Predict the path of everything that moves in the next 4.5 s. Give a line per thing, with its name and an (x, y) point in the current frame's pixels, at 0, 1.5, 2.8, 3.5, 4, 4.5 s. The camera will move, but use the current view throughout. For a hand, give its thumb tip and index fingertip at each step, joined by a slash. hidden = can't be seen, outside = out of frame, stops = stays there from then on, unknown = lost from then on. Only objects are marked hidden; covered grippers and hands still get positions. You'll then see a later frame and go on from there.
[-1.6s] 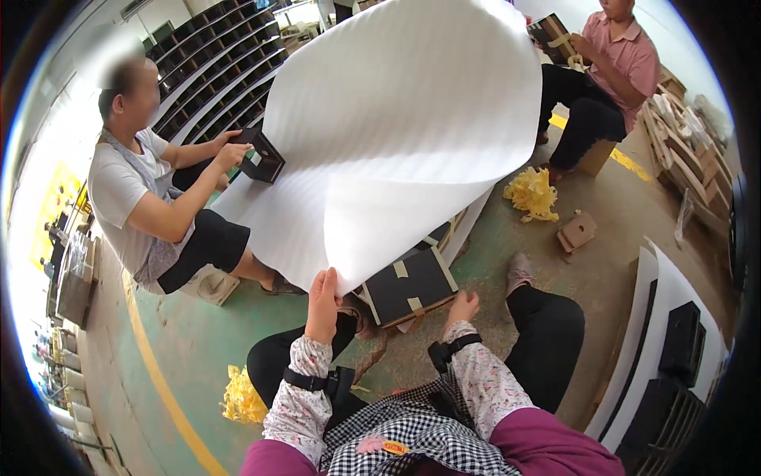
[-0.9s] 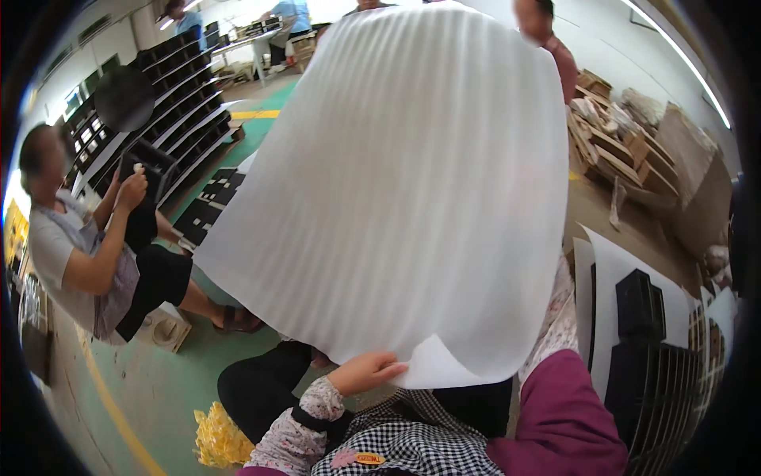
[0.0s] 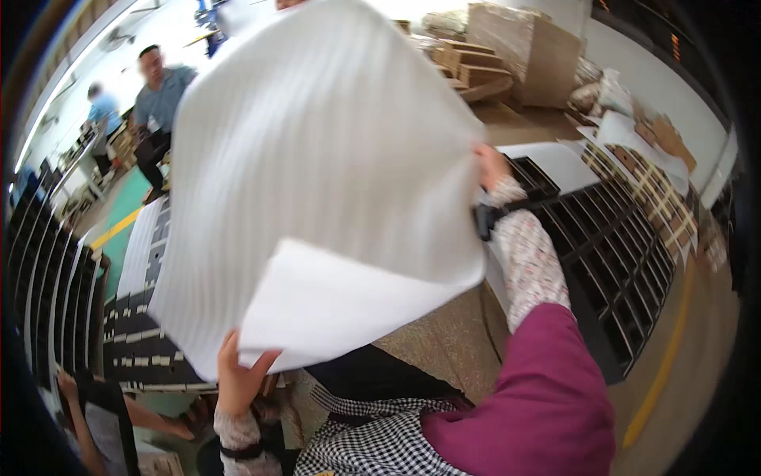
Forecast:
white foam sheet: (327, 196) (362, 221) stops
left hand: (276, 351)/(261, 333) (353, 343)/(357, 337) (263, 377)/(229, 362) (281, 373)/(238, 359) (272, 377)/(234, 356) (272, 374)/(234, 355)
right hand: (474, 144)/(467, 146) (404, 342)/(402, 342) (265, 356)/(249, 342) (278, 358)/(258, 345) (271, 370)/(261, 356) (270, 369)/(265, 355)

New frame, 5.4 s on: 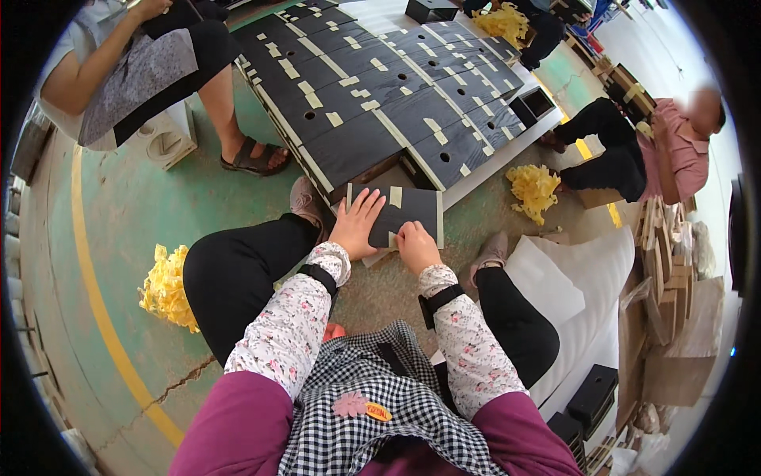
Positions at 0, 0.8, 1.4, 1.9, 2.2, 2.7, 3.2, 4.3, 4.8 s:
black speaker box: (395, 219) (395, 218) (398, 219) (393, 258) (395, 236) (395, 214) (396, 213) (402, 222) (401, 222)
brown cardboard cover with hole: hidden hidden hidden (397, 258) (403, 232) (396, 208) (396, 207) (403, 220) (402, 218)
masking tape strip: (394, 239) (392, 242) (391, 257) (406, 257) (416, 228) (406, 217) (475, 243) (466, 227) (432, 277)
left hand: (378, 249)/(384, 198) (376, 249)/(383, 197) (381, 248)/(383, 199) (383, 235)/(380, 221) (372, 271)/(383, 212) (384, 248)/(384, 199) (383, 244)/(386, 194) (383, 252)/(399, 206) (392, 235)/(389, 225)
right hand: (398, 238)/(404, 235) (392, 239)/(400, 237) (390, 261)/(392, 274) (400, 246)/(408, 258) (391, 228)/(401, 238) (395, 233)/(407, 240) (486, 258)/(492, 261) (498, 209)/(491, 209) (412, 245)/(420, 213)

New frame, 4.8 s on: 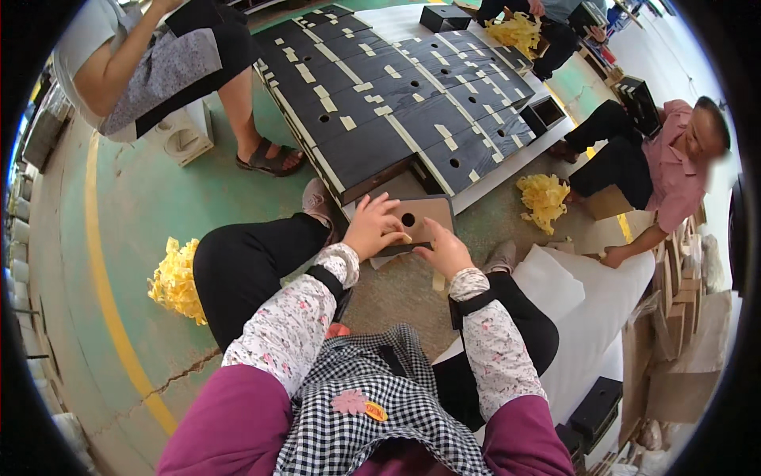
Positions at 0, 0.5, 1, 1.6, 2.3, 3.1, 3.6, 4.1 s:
brown cardboard cover with hole: (411, 221) (404, 219) (412, 221) (407, 219) (430, 205) (504, 209) (570, 256) (566, 260)
crumpled yellow masking tape wad: (398, 236) (318, 211) (382, 226) (373, 243) (365, 232) (428, 250) (429, 275) (407, 276)
left hand: (401, 238)/(399, 228) (311, 190)/(312, 195) (409, 233)/(396, 222) (386, 255)/(370, 252) (386, 234)/(385, 234) (448, 263)/(444, 265) (446, 287)/(439, 289) (423, 285)/(417, 285)
right hand: (420, 248)/(429, 217) (414, 249)/(424, 213) (390, 220)/(386, 200) (395, 223)/(411, 223) (443, 187)/(422, 200) (526, 229)/(514, 229) (560, 263)/(557, 261) (530, 251)/(525, 250)

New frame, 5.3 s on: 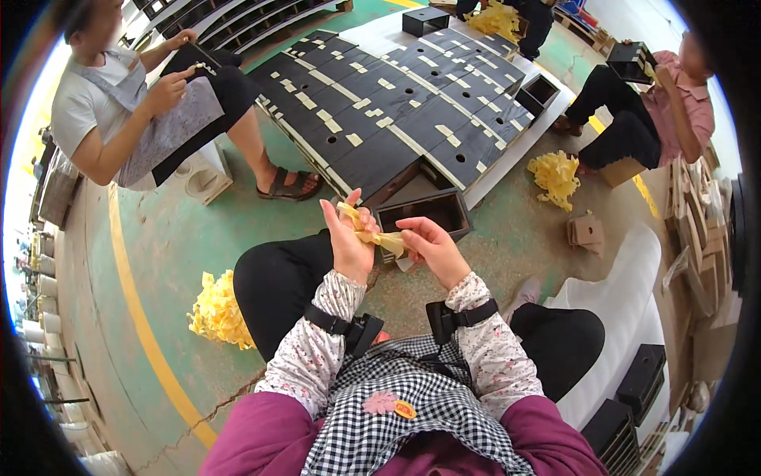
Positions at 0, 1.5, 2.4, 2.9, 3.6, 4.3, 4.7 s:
black speaker box: (422, 220) (422, 220) (420, 222) (421, 226) (431, 205) (417, 206) (417, 208)
crumpled yellow masking tape wad: (375, 236) (423, 234) (497, 213) (481, 218) (470, 230) (463, 237) (466, 228)
left hand: (324, 201)/(359, 196) (393, 213)/(396, 202) (386, 257)/(383, 243) (447, 202)/(429, 191) (444, 219)/(459, 197) (445, 232)/(446, 209) (446, 231)/(444, 213)
right hand: (407, 233)/(398, 229) (434, 227)/(417, 221) (510, 213)/(497, 209) (492, 211)/(481, 203) (479, 218)/(473, 210) (471, 221)/(464, 214) (471, 218)/(467, 214)

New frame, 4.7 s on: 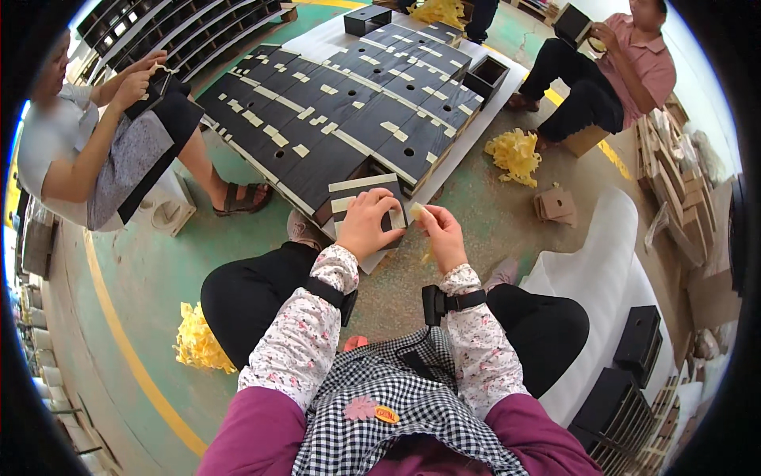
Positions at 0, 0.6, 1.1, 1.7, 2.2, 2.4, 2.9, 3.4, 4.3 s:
crumpled yellow masking tape wad: (421, 223) (398, 221) (413, 284) (400, 184) (372, 227) (381, 237) (398, 203) (379, 185) (374, 252)
left hand: (400, 229)/(394, 212) (384, 237)/(385, 191) (388, 226)/(380, 189) (376, 234)/(366, 206) (371, 237)/(357, 195) (374, 239)/(358, 197) (372, 234)/(366, 214) (371, 235)/(368, 210) (368, 234)/(355, 190)
right hand: (425, 212)/(420, 208) (403, 225)/(405, 224) (417, 281)/(417, 277) (411, 189)/(411, 182) (375, 247)/(376, 249) (396, 262)/(397, 258) (410, 207)/(406, 206) (385, 198)/(389, 192) (384, 253)/(382, 249)

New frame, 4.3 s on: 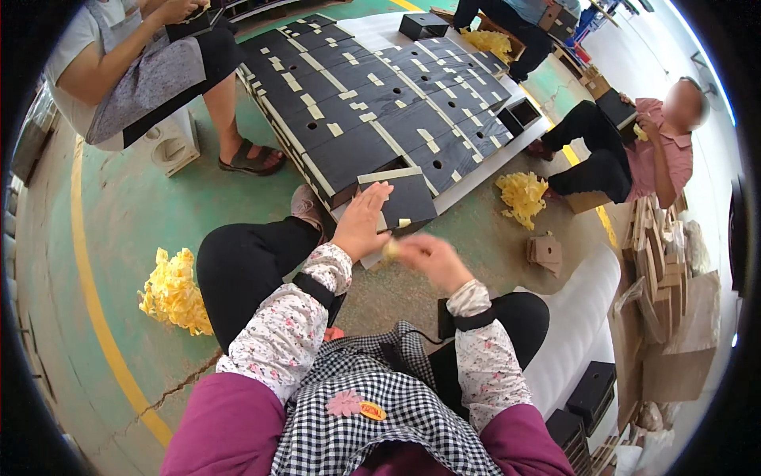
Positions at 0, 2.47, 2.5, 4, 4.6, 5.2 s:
crumpled yellow masking tape wad: (391, 249) (397, 259) (398, 259) (381, 193) (416, 234) (427, 268)
left hand: (387, 230)/(390, 184) (392, 233)/(384, 189) (393, 231)/(384, 188) (377, 246)/(372, 190) (384, 245)/(375, 192) (393, 246)/(394, 238)
right hand: (402, 252)/(399, 248) (407, 264)/(410, 261) (408, 262)/(411, 260) (386, 216)/(389, 212) (430, 230)/(426, 204) (419, 235)/(418, 211)

